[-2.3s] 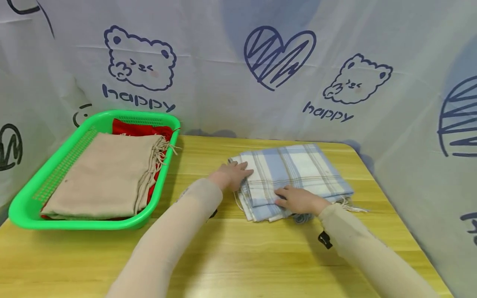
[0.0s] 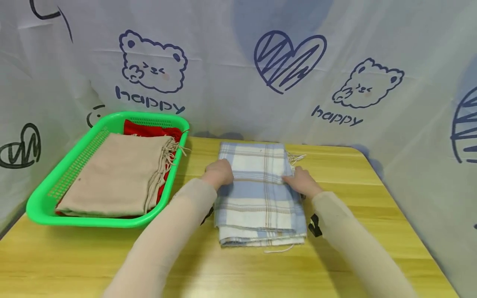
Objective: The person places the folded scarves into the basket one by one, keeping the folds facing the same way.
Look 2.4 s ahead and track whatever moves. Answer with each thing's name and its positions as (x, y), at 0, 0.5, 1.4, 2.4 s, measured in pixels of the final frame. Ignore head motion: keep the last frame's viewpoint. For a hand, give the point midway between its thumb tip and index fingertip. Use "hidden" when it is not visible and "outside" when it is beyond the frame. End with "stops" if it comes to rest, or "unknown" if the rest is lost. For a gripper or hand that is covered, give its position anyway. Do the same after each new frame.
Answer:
blue and white plaid scarf: (259, 192) (257, 192) (259, 177) (250, 156)
left hand: (227, 176) (222, 174) (225, 155) (213, 135)
right hand: (284, 173) (280, 175) (280, 158) (275, 136)

